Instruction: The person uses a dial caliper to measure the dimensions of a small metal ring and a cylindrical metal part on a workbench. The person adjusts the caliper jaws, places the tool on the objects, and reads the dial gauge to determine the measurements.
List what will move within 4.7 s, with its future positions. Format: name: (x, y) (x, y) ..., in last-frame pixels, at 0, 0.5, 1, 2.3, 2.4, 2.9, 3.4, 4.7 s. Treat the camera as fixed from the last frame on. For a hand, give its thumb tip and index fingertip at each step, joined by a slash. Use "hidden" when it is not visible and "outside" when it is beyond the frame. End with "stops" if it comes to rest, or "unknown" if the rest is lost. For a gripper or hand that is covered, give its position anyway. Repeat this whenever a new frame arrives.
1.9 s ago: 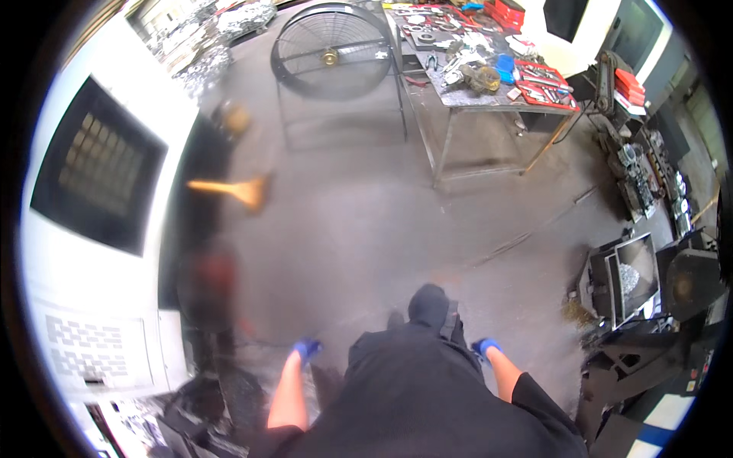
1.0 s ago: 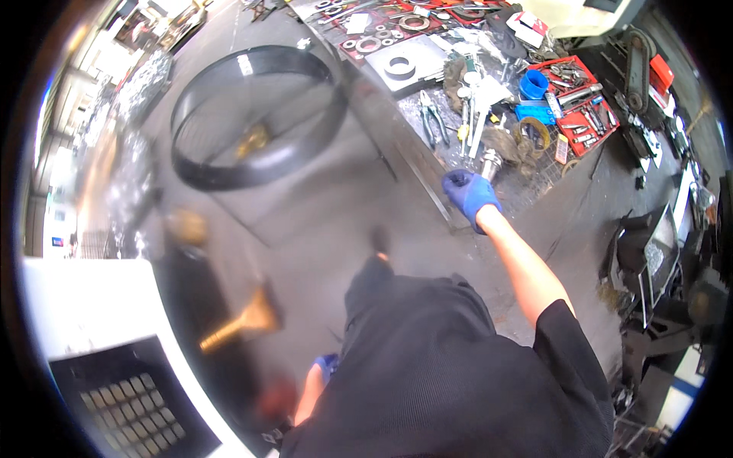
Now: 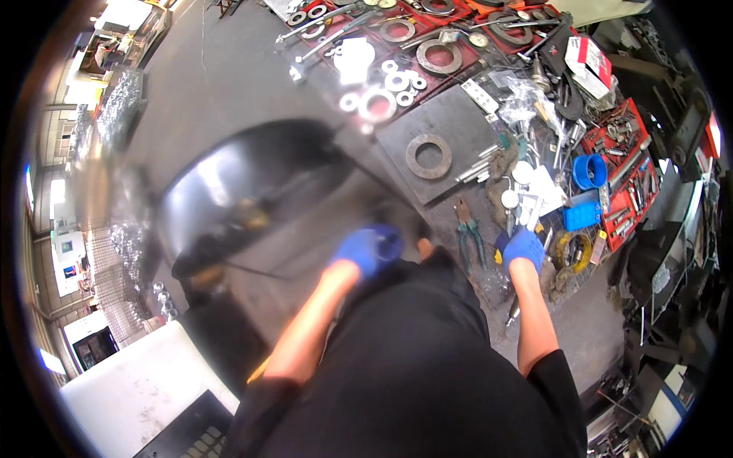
dial bore gauge: (530, 223) (534, 235) (492, 151) (460, 107) (464, 109) (473, 119) (481, 137) (469, 146)
small dark metal ring gauge: (377, 77) (377, 77) (377, 77) hidden hidden (377, 77) (392, 101) (389, 108)
left hand: (395, 242)/(393, 235) (399, 180)/(402, 173) (404, 166)/(408, 155) (381, 89)/(369, 72) (383, 87)/(373, 72) (380, 84)/(379, 77) (385, 99)/(392, 101) (381, 121)/(389, 105)
right hand: (505, 235)/(516, 236) (520, 251)/(528, 244) (464, 159)/(470, 151) (449, 109)/(457, 107) (452, 112)/(459, 111) (458, 122)/(466, 117) (464, 141)/(471, 133) (454, 148)/(465, 140)

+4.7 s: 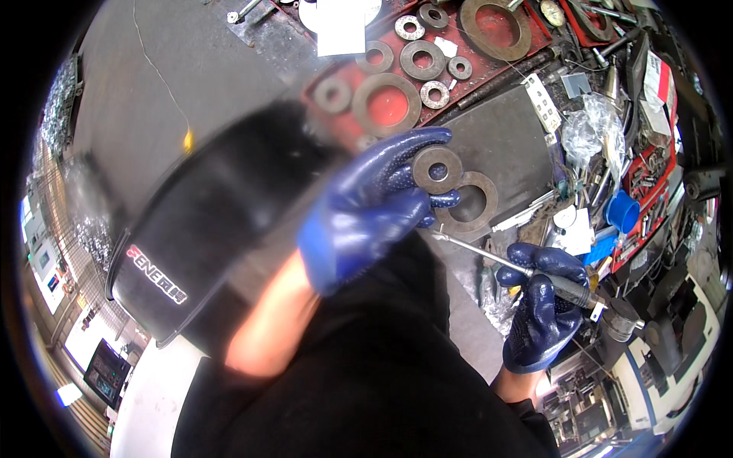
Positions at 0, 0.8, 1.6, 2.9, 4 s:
dial bore gauge: (554, 283) (582, 294) (561, 281) (605, 291) (599, 292)
small dark metal ring gauge: (436, 169) (442, 177) (453, 183) (436, 192) (435, 232)
left hand: (428, 213)/(425, 138) (438, 216)/(444, 146) (449, 216)/(455, 160) (442, 214)/(449, 160) (457, 260)/(478, 210)
right hand: (534, 280)/(547, 254) (578, 291)/(592, 265) (534, 266)/(547, 238) (608, 294)/(609, 249) (614, 301)/(611, 258)

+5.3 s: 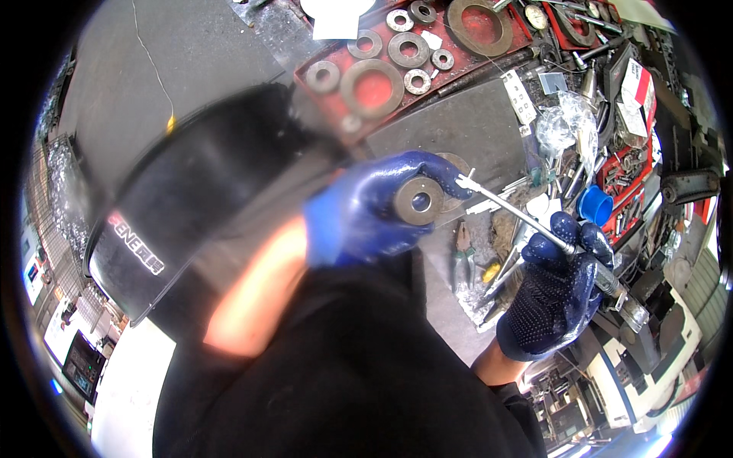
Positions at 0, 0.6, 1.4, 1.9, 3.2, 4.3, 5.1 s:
dial bore gauge: (573, 252) (574, 253) (571, 259) (591, 262) (593, 256) (589, 251) (564, 225)
small dark metal ring gauge: (419, 200) (418, 203) (414, 211) (409, 189) (427, 198) (416, 190) (402, 169)
left hand: (426, 229)/(453, 178) (411, 237)/(454, 185) (428, 243)/(460, 196) (440, 209)/(447, 170) (393, 224)/(413, 183) (422, 217)/(444, 171) (400, 181)/(399, 164)
right hand: (595, 265)/(585, 227) (598, 266)/(589, 229) (597, 276)/(593, 236) (604, 285)/(608, 249) (599, 273)/(602, 234) (598, 271)/(599, 236) (577, 227)/(573, 198)

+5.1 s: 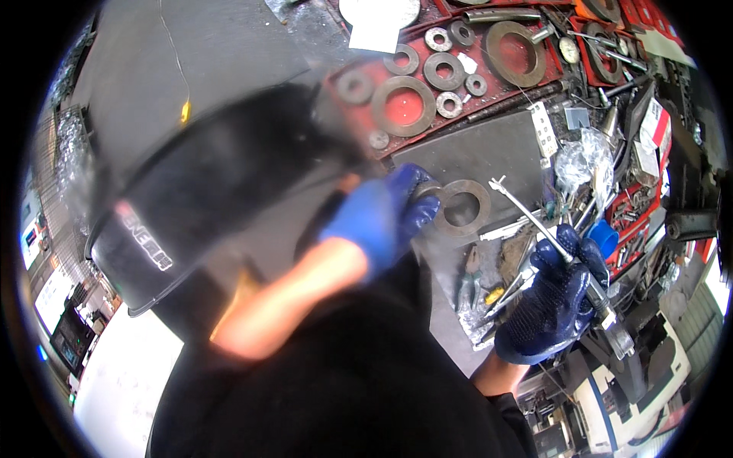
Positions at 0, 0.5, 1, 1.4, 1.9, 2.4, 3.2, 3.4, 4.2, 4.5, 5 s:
dial bore gauge: (576, 268) (578, 239) (514, 131) (473, 91) (509, 60) (509, 35) (577, 252) (566, 292) (560, 402) (560, 413) (557, 422)
small dark metal ring gauge: (426, 192) (413, 117) (404, 107) stops
small shiny metal ring gauge: (438, 40) (438, 40) (438, 40) (438, 40) (438, 40) (438, 40) hidden hidden (515, 378) (518, 429) (530, 432)
left hand: (423, 205)/(423, 187) (410, 124)/(402, 107) (404, 121)/(402, 92) (416, 129)/(415, 95) (418, 129)/(413, 99) (418, 127)/(414, 99) (442, 41)/(451, 34) (439, 39)/(453, 32) (487, 412)/(539, 344) (492, 451)/(537, 408) (515, 457)/(563, 412)
right hand: (588, 272)/(588, 242) (590, 243)/(584, 215) (477, 106)/(479, 90) (440, 79)/(441, 63) (475, 52)/(478, 35) (476, 32)/(477, 19) (562, 233)/(569, 215) (557, 272)/(563, 256) (559, 397)/(571, 378) (559, 414)/(572, 397) (559, 423)/(573, 406)

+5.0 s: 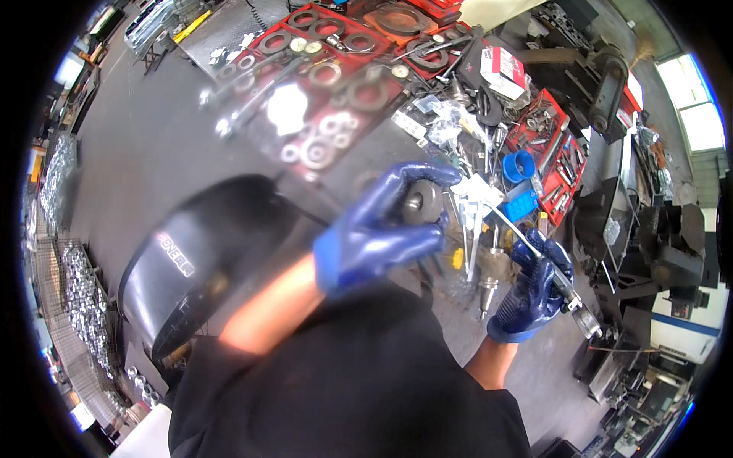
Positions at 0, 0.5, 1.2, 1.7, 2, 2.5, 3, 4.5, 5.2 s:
dial bore gauge: (550, 268) (541, 280) (532, 284) (534, 286) (535, 286) (533, 283) (537, 285) (539, 288) (468, 264)
small shiny metal ring gauge: (420, 203) (406, 203) (392, 216) (393, 228) (389, 231) (390, 236) (382, 205) (373, 202) (374, 209)
left hand: (435, 232)/(447, 185) (383, 175)/(443, 198) (398, 227)/(424, 195) (409, 241)/(428, 223) (404, 246)/(425, 227) (385, 209)/(419, 219) (365, 194)/(416, 181) (344, 185)/(397, 178) (353, 194)/(391, 194)
right hand: (549, 263)/(549, 244) (540, 279)/(546, 259) (533, 281)/(538, 260) (537, 285)/(540, 265) (537, 286)/(541, 264) (537, 284)/(540, 262) (539, 282)/(541, 261) (541, 290)/(546, 265) (427, 248)/(431, 227)

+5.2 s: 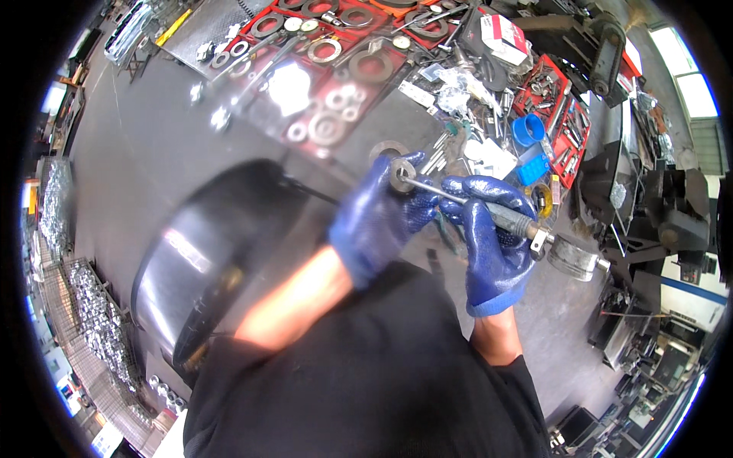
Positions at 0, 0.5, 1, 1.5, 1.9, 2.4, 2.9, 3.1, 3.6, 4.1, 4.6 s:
dial bore gauge: (511, 221) (500, 174) (443, 174) (414, 135) (406, 143) (406, 134) (401, 124) (407, 129) (439, 146) (432, 149) (418, 137)
small shiny metal ring gauge: (402, 175) (401, 178) (392, 184) (375, 149) (378, 149) (379, 150) (377, 151) (381, 149) (408, 158) (405, 158) hidden
left hand: (380, 161)/(418, 159) (385, 163)/(414, 166) (393, 192)/(394, 174) (379, 154)/(374, 136) (383, 158)/(376, 138) (385, 154)/(383, 141) (382, 156)/(380, 137) (387, 154)/(384, 138) (410, 167)/(406, 145) (410, 165)/(404, 148) (388, 124)/(395, 97)
right hand: (468, 209)/(471, 187) (458, 173)/(457, 158) (421, 176)/(418, 170) (390, 140)/(390, 132) (386, 147)/(387, 139) (386, 139)/(392, 136) (383, 131)/(392, 132) (388, 134)/(395, 132) (419, 151)/(422, 142) (413, 155)/(418, 146) (408, 148)/(413, 145)

